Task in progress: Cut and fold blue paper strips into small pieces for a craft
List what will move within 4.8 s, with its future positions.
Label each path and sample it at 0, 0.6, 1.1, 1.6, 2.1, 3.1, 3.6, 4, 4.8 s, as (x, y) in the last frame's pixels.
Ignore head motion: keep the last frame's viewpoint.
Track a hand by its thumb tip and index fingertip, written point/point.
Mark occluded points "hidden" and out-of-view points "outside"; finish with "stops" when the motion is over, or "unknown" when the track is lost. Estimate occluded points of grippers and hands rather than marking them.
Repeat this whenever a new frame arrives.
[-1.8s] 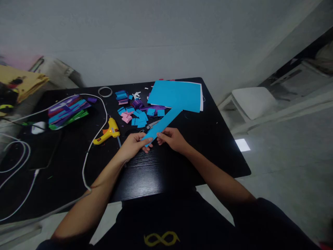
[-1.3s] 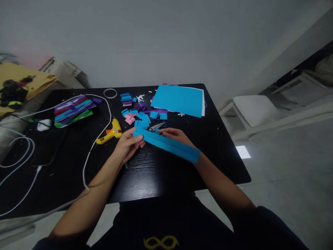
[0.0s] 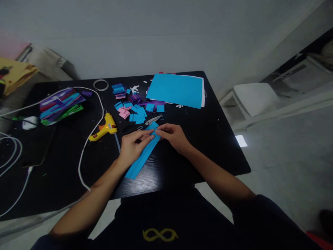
long blue paper strip: (144, 156) (144, 156) (144, 156) (144, 156) (144, 155) (168, 157) (168, 156) (161, 144) (161, 144)
left hand: (154, 137)/(153, 130) (154, 137)/(156, 130) (154, 136)/(154, 130) (154, 136)/(154, 130) (154, 136)/(154, 131) (153, 137)/(149, 140) (152, 136)/(150, 140) (142, 128)/(141, 133) (142, 145)/(136, 152)
right hand: (155, 132)/(156, 131) (157, 129)/(157, 126) (157, 131)/(158, 125) (155, 133)/(158, 125) (156, 127)/(157, 127) (153, 137)/(155, 140) (150, 140)/(153, 142) (151, 140)/(154, 142) (160, 145)/(156, 142)

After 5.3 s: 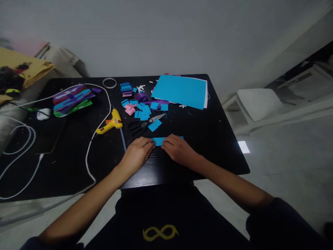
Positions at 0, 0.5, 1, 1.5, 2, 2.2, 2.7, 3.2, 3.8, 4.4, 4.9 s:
left hand: (154, 147)/(156, 146) (151, 147)/(153, 149) (151, 147)/(153, 149) (152, 146)/(154, 149) (153, 147)/(157, 144) (153, 148)/(157, 144) (152, 147)/(158, 143) (152, 148)/(159, 143) (149, 150)/(155, 143) (142, 151)/(143, 144) (139, 151)/(139, 143)
right hand: (164, 146)/(163, 148) (165, 144)/(165, 148) (164, 144)/(165, 148) (163, 144)/(164, 148) (165, 145)/(162, 145) (168, 144)/(163, 144) (179, 144)/(175, 143) (182, 144)/(180, 138) (162, 153)/(161, 143) (162, 153)/(160, 142) (159, 162)/(163, 147)

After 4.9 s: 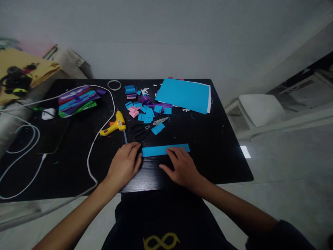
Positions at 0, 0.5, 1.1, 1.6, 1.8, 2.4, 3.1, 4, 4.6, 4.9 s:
long blue paper strip: (165, 150) (174, 180) (181, 161) (154, 151) (154, 150) (153, 153) (150, 153) (144, 150) (143, 152) (143, 153)
left hand: (141, 154)/(142, 146) (121, 146)/(126, 144) (133, 136)/(136, 135) (160, 129)/(156, 130) (156, 125)/(155, 132) (161, 130)/(158, 134) (160, 130)/(161, 136) (163, 133)/(158, 139) (161, 130)/(157, 136) (161, 131)/(158, 135)
right hand: (161, 166)/(166, 151) (179, 185)/(176, 184) (182, 159)/(182, 157) (158, 130)/(160, 129) (159, 129)/(161, 131) (160, 129)/(162, 130) (161, 129)/(163, 130) (162, 128)/(162, 132) (160, 131)/(161, 133) (161, 132)/(162, 134)

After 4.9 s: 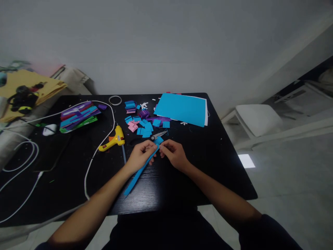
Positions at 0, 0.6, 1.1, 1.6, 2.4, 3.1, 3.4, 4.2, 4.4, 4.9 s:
long blue paper strip: (142, 169) (140, 168) (139, 167) (139, 167) (138, 168) (142, 169) (144, 173) (143, 166) (143, 166) (149, 159)
right hand: (159, 147)/(160, 149) (158, 149)/(158, 146) (157, 150)/(157, 146) (158, 150)/(158, 148) (158, 150)/(157, 148) (157, 148)/(160, 150) (158, 149)/(160, 150) (162, 144)/(163, 146) (160, 145)/(160, 147) (164, 138)/(165, 142)

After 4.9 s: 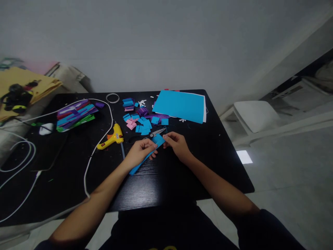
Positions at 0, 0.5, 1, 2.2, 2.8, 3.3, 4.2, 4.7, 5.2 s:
long blue paper strip: (148, 156) (151, 152) (150, 153) (149, 157) (156, 149) (163, 139) (149, 163) (155, 167) (153, 161)
left hand: (159, 146)/(155, 149) (159, 145)/(157, 142) (158, 144)/(158, 147) (157, 147)/(156, 150) (159, 147)/(156, 150) (159, 145)/(155, 148) (145, 134)/(143, 140) (159, 145)/(154, 143) (160, 150)/(157, 142)
right hand: (162, 135)/(164, 139) (158, 143)/(160, 141) (158, 143)/(159, 140) (161, 139)/(161, 136) (162, 137)/(166, 131) (164, 136)/(168, 132) (158, 147)/(160, 153) (155, 150)/(159, 144) (159, 144)/(159, 133)

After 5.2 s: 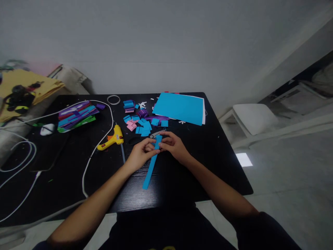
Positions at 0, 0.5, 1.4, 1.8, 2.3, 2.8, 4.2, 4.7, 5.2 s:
long blue paper strip: (153, 162) (156, 147) (157, 144) (157, 144) (157, 144) (154, 163) (171, 168) stops
right hand: (159, 145)/(159, 134) (160, 146)/(164, 138) (161, 140)/(164, 135) (163, 139)/(164, 137) (162, 140)/(163, 139) (162, 140)/(163, 139) (159, 147)/(159, 141) stops

